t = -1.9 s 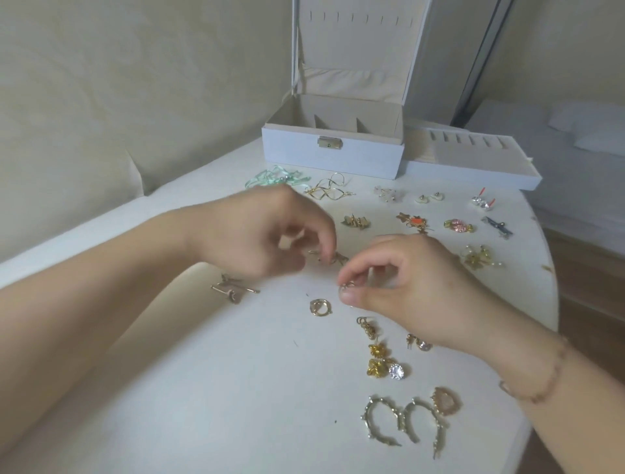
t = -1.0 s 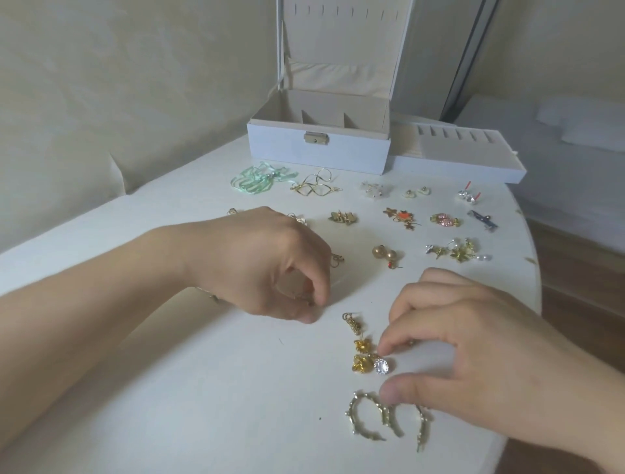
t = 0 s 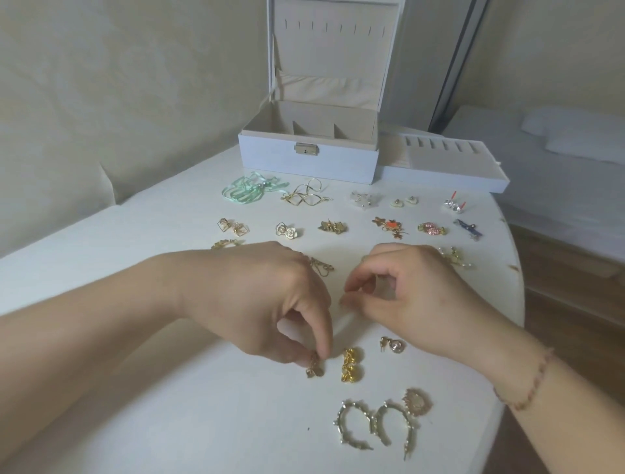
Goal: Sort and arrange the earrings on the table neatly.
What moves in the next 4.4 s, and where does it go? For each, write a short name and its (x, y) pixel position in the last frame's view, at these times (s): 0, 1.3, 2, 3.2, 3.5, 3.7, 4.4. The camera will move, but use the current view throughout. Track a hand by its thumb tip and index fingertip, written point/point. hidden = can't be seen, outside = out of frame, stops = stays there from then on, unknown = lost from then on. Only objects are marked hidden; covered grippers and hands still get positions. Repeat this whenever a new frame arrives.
yellow gold flower studs: (350, 365) (346, 375) (381, 295) (392, 295) stops
gold dangling loop earring: (314, 367) (309, 361) (309, 361) (425, 331) (424, 345) stops
left hand: (316, 361)/(333, 360) (301, 261)/(336, 259) (304, 255)/(330, 254) (322, 264)/(339, 270) (320, 270)/(338, 272) (320, 269)/(337, 270) (317, 262)/(332, 267)
right hand: (343, 297)/(346, 294) (348, 372)/(334, 377) (382, 290)/(368, 282) (434, 321)/(417, 313) (425, 325)/(409, 333) (428, 447)/(401, 402) (457, 276)/(456, 312)

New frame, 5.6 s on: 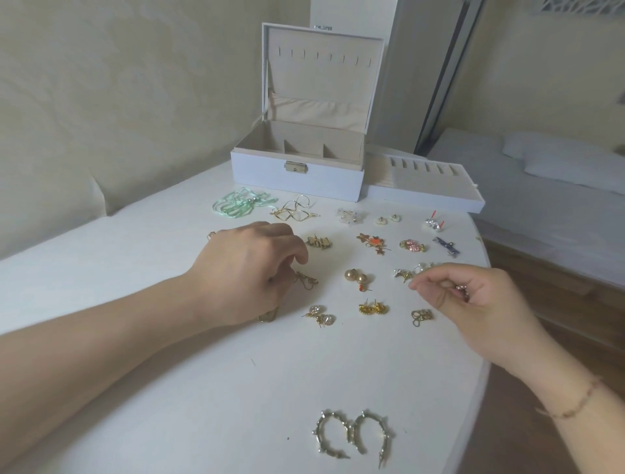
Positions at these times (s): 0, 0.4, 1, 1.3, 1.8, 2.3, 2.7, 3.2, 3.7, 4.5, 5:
gold dangling loop earring: (421, 317) (417, 314) (420, 345) (424, 325) (433, 312) (431, 308) (433, 332) (427, 339) (415, 344) stops
small beaded gold ring: (462, 290) (465, 305) (475, 322) (477, 327) (497, 330) (493, 337) (489, 343) (486, 353) hidden hidden hidden
green flower pearl earring: (429, 274) (429, 274) (429, 274) (429, 274) (429, 274) (429, 274) (429, 274) (429, 274) (429, 274) (462, 249) (445, 266)
left hand: (286, 264)/(302, 263) (287, 270)/(302, 270) (375, 339)/(379, 323) (456, 334)/(440, 309) (437, 315)/(435, 315) (427, 300)/(424, 314) (432, 330)/(430, 342) (437, 344)/(432, 344) (417, 339)/(396, 342) (411, 347)/(391, 348) (410, 349)/(389, 352)
right hand: (413, 286)/(410, 290) (420, 317)/(417, 321) (430, 344)/(421, 336) (427, 332)/(431, 329) (439, 330)/(435, 313) (452, 317)/(440, 327) (444, 360)/(453, 352) (433, 358)/(431, 350) (445, 277)/(442, 273) (456, 244)/(463, 249) (443, 263)/(449, 273)

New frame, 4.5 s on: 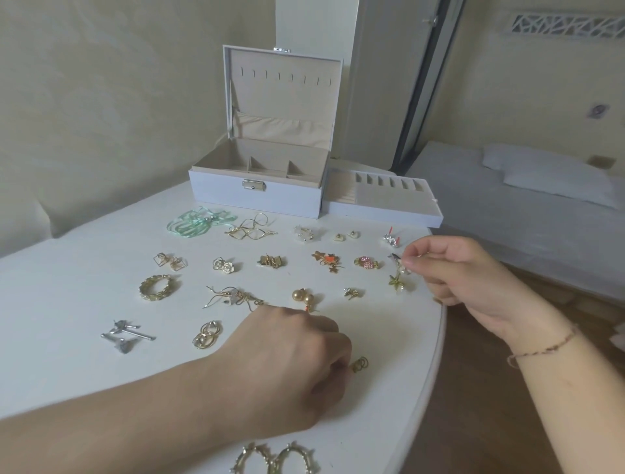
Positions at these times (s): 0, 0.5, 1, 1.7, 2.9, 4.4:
green flower pearl earring: (401, 268) (390, 285) (379, 294) stops
gold wavy drop earring with bead: (236, 296) (236, 296) (236, 296) (240, 299) (277, 259) (245, 249)
left hand: (344, 372)/(326, 373) (343, 374)/(324, 377) (341, 382)/(322, 369) (220, 298)/(226, 286) (267, 267)/(288, 275) (246, 228)/(237, 259)
right hand: (402, 262)/(406, 267) (393, 280)/(398, 291) (383, 285)/(395, 288) (253, 286)/(257, 287) (315, 219)/(311, 239) (278, 243)/(254, 273)

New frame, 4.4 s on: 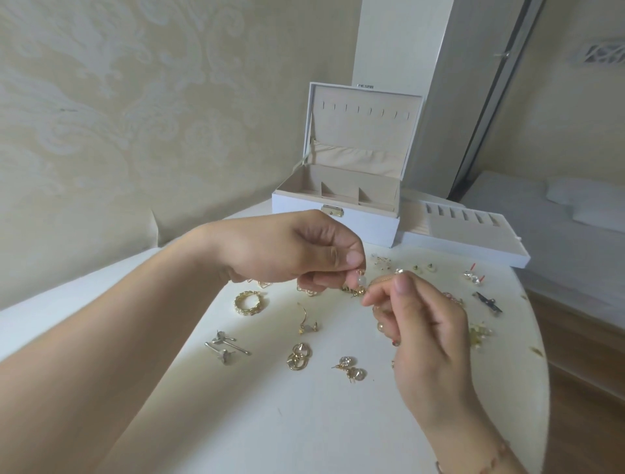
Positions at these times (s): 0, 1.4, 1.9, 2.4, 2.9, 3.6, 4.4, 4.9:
studded open hoop earring: outside outside outside outside outside outside outside (437, 448)
gold dangling loop earring: (452, 415) (452, 415) (452, 415) (452, 415) (452, 415) (461, 401) (470, 368) (470, 368)
gold wavy drop earring with bead: (362, 280) (385, 298) (384, 299) (371, 297) (323, 297) (322, 316) (320, 322) (320, 322)
left hand: (360, 258)/(349, 288) (376, 283)/(371, 300) (377, 284)/(370, 301) (372, 284)/(363, 299) (331, 308)/(328, 312) (333, 299)/(335, 306) (337, 299)/(333, 306) unknown
right hand: (400, 277)/(365, 303) (436, 259)/(415, 311) (428, 261)/(404, 308) (422, 258)/(404, 313) (458, 307)/(474, 337) (449, 429)/(442, 368) outside/(381, 463) (436, 440)/(433, 426)

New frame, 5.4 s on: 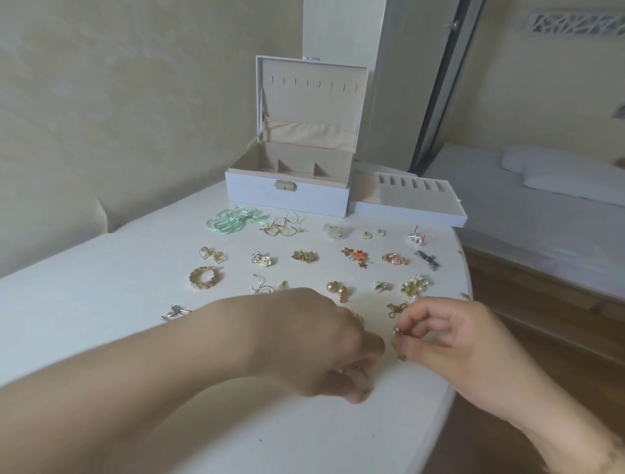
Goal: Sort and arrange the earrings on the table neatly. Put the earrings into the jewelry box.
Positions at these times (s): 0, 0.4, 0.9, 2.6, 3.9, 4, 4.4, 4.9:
white jewelry box: (292, 174) (292, 174) (292, 174) (292, 174) (290, 158) (290, 160) (292, 165) (292, 169)
studded open hoop earring: (359, 381) (330, 387) (330, 387) hidden hidden hidden hidden hidden
studded open hoop earring: (398, 344) (374, 362) (339, 383) hidden hidden hidden hidden hidden
left hand: (364, 391)/(357, 365) (320, 370)/(328, 342) (311, 327)/(299, 315) (220, 209)/(199, 210) (213, 203)/(212, 187) (212, 204)/(208, 183) (216, 202)/(209, 175) (225, 204)/(224, 171)
right hand: (389, 345)/(396, 336) (372, 346)/(372, 344) (326, 370)/(335, 351) (167, 395)/(194, 388) (280, 184)/(293, 163) (281, 193)/(291, 175) (290, 191)/(290, 181) (285, 201)/(289, 187)

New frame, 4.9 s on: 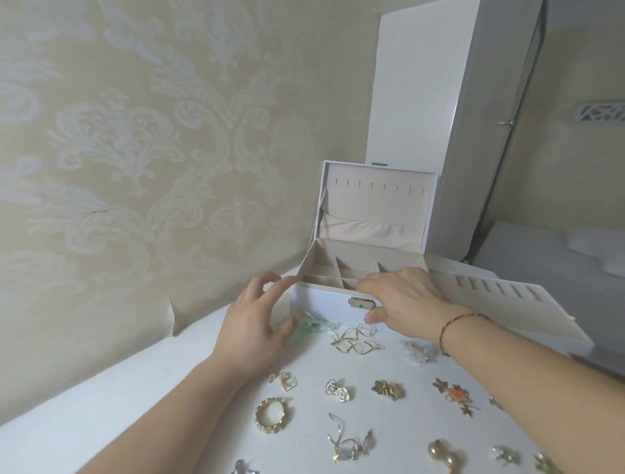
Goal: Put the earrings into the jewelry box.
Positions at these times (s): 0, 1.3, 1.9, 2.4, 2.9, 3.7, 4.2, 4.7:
mint green ribbon earrings: (312, 326) (345, 239) (319, 267) (318, 276) stops
gold spiral wire earrings: (355, 340) (355, 340) (355, 340) (355, 340) (352, 349) (368, 266) (360, 278) (358, 283)
left hand: (297, 314)/(298, 277) (298, 320)/(318, 284) (300, 323)/(315, 302) (303, 312)/(316, 305) (303, 314)/(315, 306) (305, 314)/(315, 307) (303, 313)/(313, 311) (304, 314)/(314, 312)
right hand: (359, 309)/(363, 293) (347, 235)/(352, 244) (329, 271)/(329, 267) (349, 335)/(347, 312) (352, 350)/(348, 331) (371, 264)/(361, 257) (370, 274)/(364, 272) (414, 331)/(406, 324)

